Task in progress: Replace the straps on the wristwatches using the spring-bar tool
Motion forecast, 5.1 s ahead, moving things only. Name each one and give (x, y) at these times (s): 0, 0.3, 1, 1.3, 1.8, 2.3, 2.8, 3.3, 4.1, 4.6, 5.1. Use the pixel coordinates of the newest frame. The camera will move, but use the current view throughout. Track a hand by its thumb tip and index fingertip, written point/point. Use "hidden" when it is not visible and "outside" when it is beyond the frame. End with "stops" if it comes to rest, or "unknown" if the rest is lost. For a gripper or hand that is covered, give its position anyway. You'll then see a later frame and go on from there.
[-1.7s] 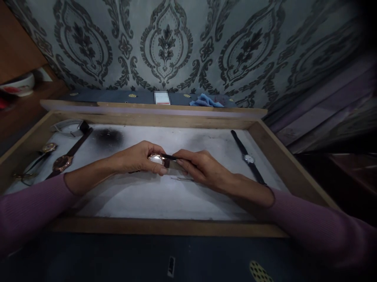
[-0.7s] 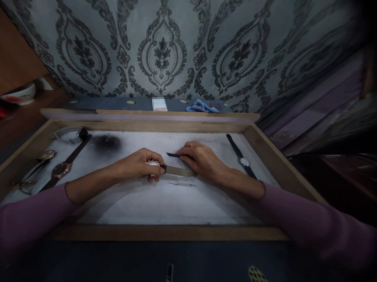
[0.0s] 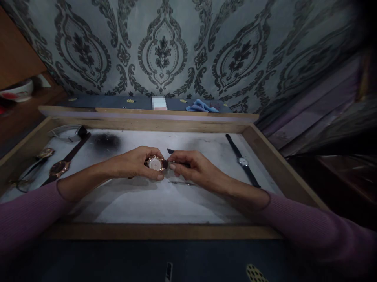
left hand: (165, 179)/(164, 169) (163, 178)/(159, 172) (166, 172)/(157, 173) (163, 172)/(156, 172) (162, 169)/(155, 172) stops
right hand: (169, 165)/(169, 170) (169, 163)/(169, 168) (171, 164)/(163, 165) (171, 164)/(164, 165) (173, 162)/(166, 162) (173, 163)/(166, 163) (173, 161)/(167, 160) stops

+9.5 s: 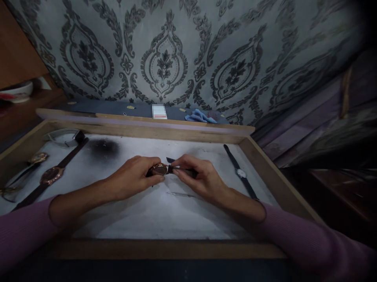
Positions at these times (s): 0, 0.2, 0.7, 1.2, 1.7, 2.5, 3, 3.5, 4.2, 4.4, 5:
rose-gold wristwatch: (160, 169) (160, 169) (160, 170) (159, 170) (159, 172) (159, 172) (159, 172) (160, 171) (161, 170) (161, 167) (158, 152)
left hand: (162, 177)/(153, 179) (161, 177)/(155, 179) (164, 177)/(156, 180) (167, 180)/(161, 180) (168, 183)/(158, 183) (168, 180)/(159, 181) (158, 189)/(159, 180) (167, 168)/(158, 178) (166, 168)/(161, 177) (166, 165)/(162, 173) (164, 150)/(164, 158)
right hand: (174, 171)/(173, 170) (175, 171)/(172, 171) (175, 171)/(172, 173) (173, 173)/(172, 174) (174, 174)/(171, 176) (171, 176)/(175, 177) (172, 176)/(176, 178) (170, 177)/(173, 179) (171, 170)/(174, 171) (171, 170)/(175, 171) (174, 167)/(177, 167)

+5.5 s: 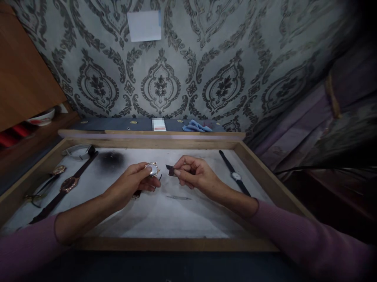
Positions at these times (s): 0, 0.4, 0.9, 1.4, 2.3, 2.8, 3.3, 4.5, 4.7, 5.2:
rose-gold wristwatch: (152, 169) (163, 169) (162, 174) (161, 174) (161, 173) stops
left hand: (157, 167)/(157, 173) (172, 168)/(170, 172) (170, 177)/(167, 178) (170, 177)/(165, 180) (168, 178)/(165, 181) (167, 175)/(165, 179) stops
right hand: (173, 172)/(175, 172) (174, 166)/(173, 163) (173, 168)/(170, 165) (173, 170)/(170, 167) (173, 173)/(169, 172) (174, 175)/(169, 175) (175, 171)/(170, 169) stops

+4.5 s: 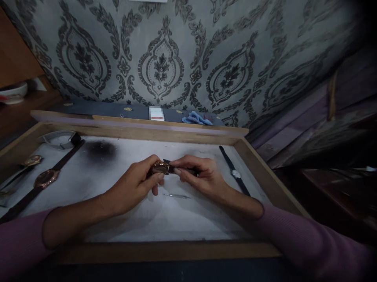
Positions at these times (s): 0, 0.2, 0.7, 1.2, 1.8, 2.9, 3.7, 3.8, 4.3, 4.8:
rose-gold wristwatch: (161, 168) (161, 167) (161, 168) (160, 165) (157, 167) (154, 168) (148, 163) (148, 161) (146, 161) (149, 166)
brown leather strap piece with tan lining: (183, 171) (183, 171) (184, 172) (183, 170) (181, 173) (178, 176) (170, 172) (170, 171) (169, 170) (174, 178)
thin metal spring-bar tool: (177, 196) (177, 196) (177, 196) (177, 196) (177, 196) (177, 196) (177, 196) (174, 194) (176, 184) (176, 161)
left hand: (163, 174)/(163, 177) (162, 174)/(164, 177) (164, 174)/(164, 177) (169, 171)/(162, 174) (173, 172)/(163, 179) (168, 175)/(159, 182) (160, 167)/(153, 176) (160, 168)/(153, 176) (160, 166)/(151, 175) (164, 172)/(155, 181)
right hand: (175, 170)/(169, 167) (176, 170)/(169, 167) (177, 172)/(169, 168) (174, 171)/(173, 167) (171, 175)/(173, 174) (167, 175)/(168, 174) (180, 194)/(178, 197) (184, 195)/(182, 200) (180, 186)/(184, 192) (175, 160)/(168, 156)

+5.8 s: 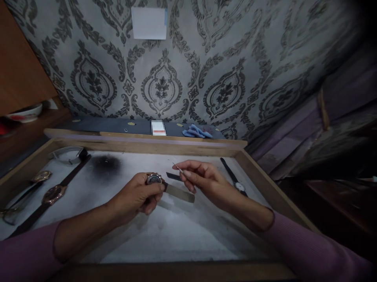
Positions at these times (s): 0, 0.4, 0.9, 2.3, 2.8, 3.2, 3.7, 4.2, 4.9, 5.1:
brown leather strap piece with tan lining: (179, 193) (179, 193) (180, 196) (183, 200) (184, 200) (184, 200) (183, 200) (180, 200) stops
thin metal spring-bar tool: (184, 175) (177, 183) (180, 182) (180, 189) stops
right hand: (182, 171)/(174, 168) (179, 182)/(175, 185) (182, 181)/(172, 181) (176, 189)/(168, 187) (176, 191)/(167, 188) (176, 190)/(165, 188) (176, 193)/(165, 190) (173, 193)/(163, 193) (176, 191)/(165, 186) (175, 191)/(165, 187)

